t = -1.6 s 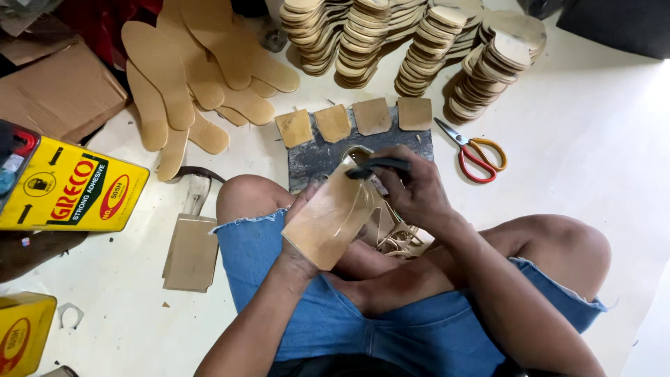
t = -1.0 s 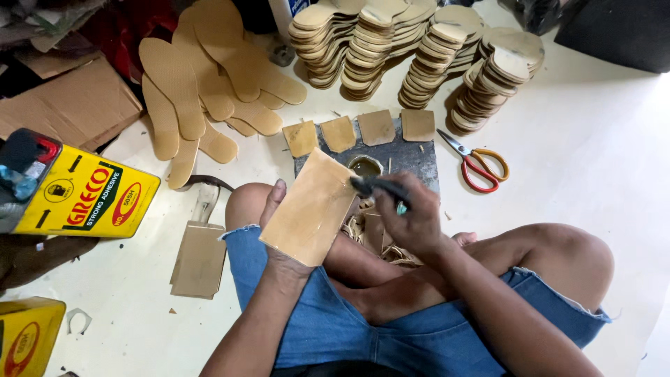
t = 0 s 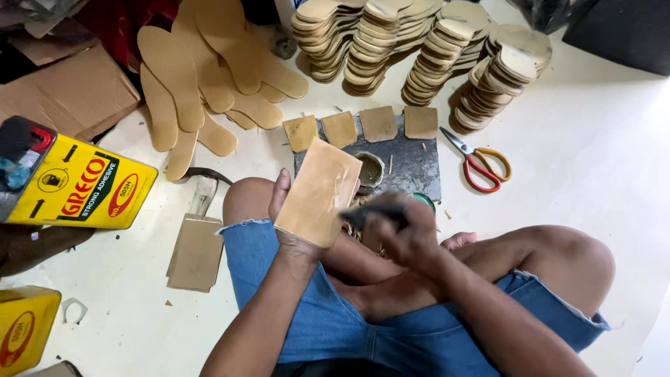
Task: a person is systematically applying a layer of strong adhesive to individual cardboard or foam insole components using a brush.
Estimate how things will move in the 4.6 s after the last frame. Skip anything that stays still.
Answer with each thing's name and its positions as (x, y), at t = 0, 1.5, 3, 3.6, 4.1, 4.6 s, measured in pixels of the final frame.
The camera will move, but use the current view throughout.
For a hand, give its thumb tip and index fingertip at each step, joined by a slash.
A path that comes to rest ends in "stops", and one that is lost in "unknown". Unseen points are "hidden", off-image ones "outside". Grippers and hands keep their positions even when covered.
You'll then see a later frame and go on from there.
tan rectangular insole piece: (318, 193) (311, 182) (321, 192) (321, 179) (327, 210) (332, 222)
black glue brush: (373, 214) (351, 222) (387, 159) (347, 220) (398, 162) (403, 157)
left hand: (291, 169)/(330, 160) (279, 168)/(304, 157) (285, 167)/(331, 163) (291, 165)/(312, 157) (308, 198)/(328, 191) (320, 205)/(343, 197)
right hand: (368, 213)/(365, 207) (349, 222)/(344, 217) (387, 163)/(385, 169) (342, 224)/(337, 216) (393, 161)/(395, 156) (398, 159)/(400, 152)

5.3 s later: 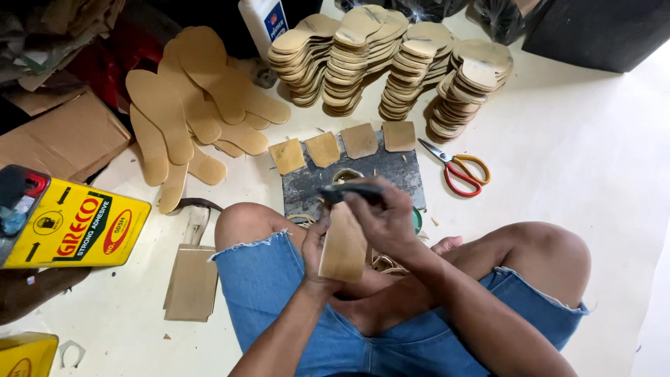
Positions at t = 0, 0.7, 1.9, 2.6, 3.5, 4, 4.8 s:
tan rectangular insole piece: (343, 244) (334, 188) (319, 165) (301, 159) (299, 38) stops
black glue brush: (351, 192) (329, 242) (355, 215) (376, 173) (367, 208) (369, 203) (351, 216)
left hand: (330, 221)/(338, 201) (292, 181)/(339, 167) (273, 151)/(326, 137) (264, 140)/(302, 127) (273, 26)/(295, 18) (252, 18)/(267, 30) (209, 295)/(164, 275)
right hand: (345, 195)/(345, 186) (322, 238)/(312, 236) (348, 218)/(345, 218) (368, 184)/(366, 182) (369, 210)/(362, 206) (376, 204)/(368, 203) (353, 227)/(343, 222)

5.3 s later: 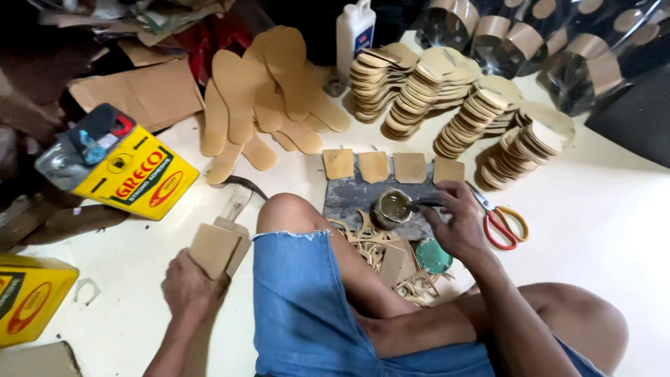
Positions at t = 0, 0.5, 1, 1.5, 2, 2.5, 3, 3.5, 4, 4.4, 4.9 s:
tan rectangular insole piece: (213, 251) (226, 240) (337, 215) (385, 218) (383, 226) (378, 221) (370, 222) (368, 221) (367, 218) (377, 211) (396, 225)
black glue brush: (425, 203) (422, 170) (437, 193) (413, 207) (441, 179) (434, 181) (433, 186) (434, 188) (456, 189) (438, 207) (450, 195)
left hand: (227, 275)/(192, 258) (216, 242)/(217, 216) (316, 199)/(345, 195) (353, 192)/(394, 200) (370, 203)/(392, 206) (366, 205)/(384, 205) (356, 209)/(374, 204) (354, 204)/(375, 197) (351, 198)/(373, 191) (358, 198)/(377, 187) (382, 214)/(386, 182)
right hand: (422, 210)/(422, 198) (418, 176)/(419, 169) (432, 200)/(435, 192) (405, 213)/(404, 206) (437, 179)/(438, 181) (431, 182)/(433, 178) (429, 188)/(432, 185) (425, 188)/(430, 190) (454, 189)/(451, 194) (435, 208)/(432, 209) (446, 194)/(443, 198)

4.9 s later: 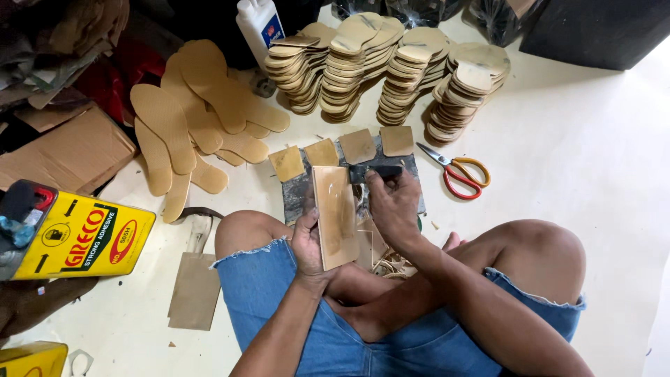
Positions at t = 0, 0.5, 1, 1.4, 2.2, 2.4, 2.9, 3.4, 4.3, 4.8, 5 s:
tan rectangular insole piece: (335, 217) (335, 226) (330, 218) (326, 210) (319, 200) (320, 200) (300, 194) (296, 193) (280, 193) (287, 202) (284, 201)
black glue brush: (376, 172) (359, 181) (362, 181) (352, 189) (337, 209) (349, 190) (346, 223) (337, 224) (359, 173) (357, 184) (353, 197)
left hand: (316, 211)/(315, 176) (310, 201)/(320, 177) (276, 194)/(333, 178) (274, 188)/(326, 174) (289, 176)/(322, 171) (288, 176)/(319, 168) (267, 170)/(307, 162) (283, 169)/(301, 165) (254, 179)/(276, 168) (263, 190)/(285, 178) (261, 189)/(284, 175)
right hand: (373, 172)/(370, 177) (352, 183)/(349, 180) (360, 184)/(357, 178) (353, 194)/(347, 185) (335, 214)/(326, 208) (345, 194)/(337, 187) (336, 225)/(337, 223) (335, 225)/(327, 217) (353, 177)/(356, 179) (352, 187)/(350, 181) (351, 204)/(358, 204)

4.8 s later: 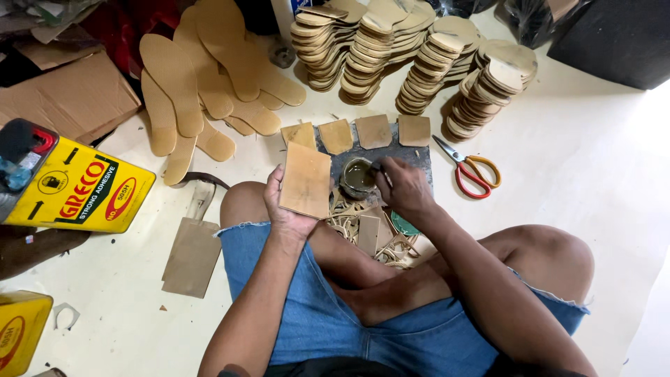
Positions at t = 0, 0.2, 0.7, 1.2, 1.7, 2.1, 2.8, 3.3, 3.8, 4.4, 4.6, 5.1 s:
tan rectangular insole piece: (306, 180) (305, 179) (334, 186) (323, 204) (333, 206) (341, 216) (366, 214) (359, 183) (339, 171) (329, 157) (337, 164) (344, 187)
black glue brush: (378, 171) (373, 184) (365, 203) (402, 155) (376, 178) (387, 170) (391, 171) (358, 213) (345, 222) (361, 195) (367, 186) (428, 148)
left hand: (283, 165)/(306, 155) (284, 163)/(308, 152) (316, 169)/(342, 160) (302, 192)/(323, 185) (325, 193)/(340, 191) (332, 199)/(346, 203) (354, 196)/(360, 171) (314, 169)/(364, 179) (297, 156)/(340, 150) (307, 145)/(318, 129) (312, 151)/(348, 142) (325, 147)/(358, 145)
right hand: (373, 174)/(372, 167) (370, 190)/(377, 191) (358, 206)/(357, 194) (399, 157)/(399, 151) (372, 181)/(374, 170) (383, 175)/(384, 162) (390, 172)/(389, 166) (351, 212)/(347, 207) (339, 226)/(332, 217) (354, 199)/(351, 189) (368, 189)/(363, 180) (427, 156)/(428, 142)

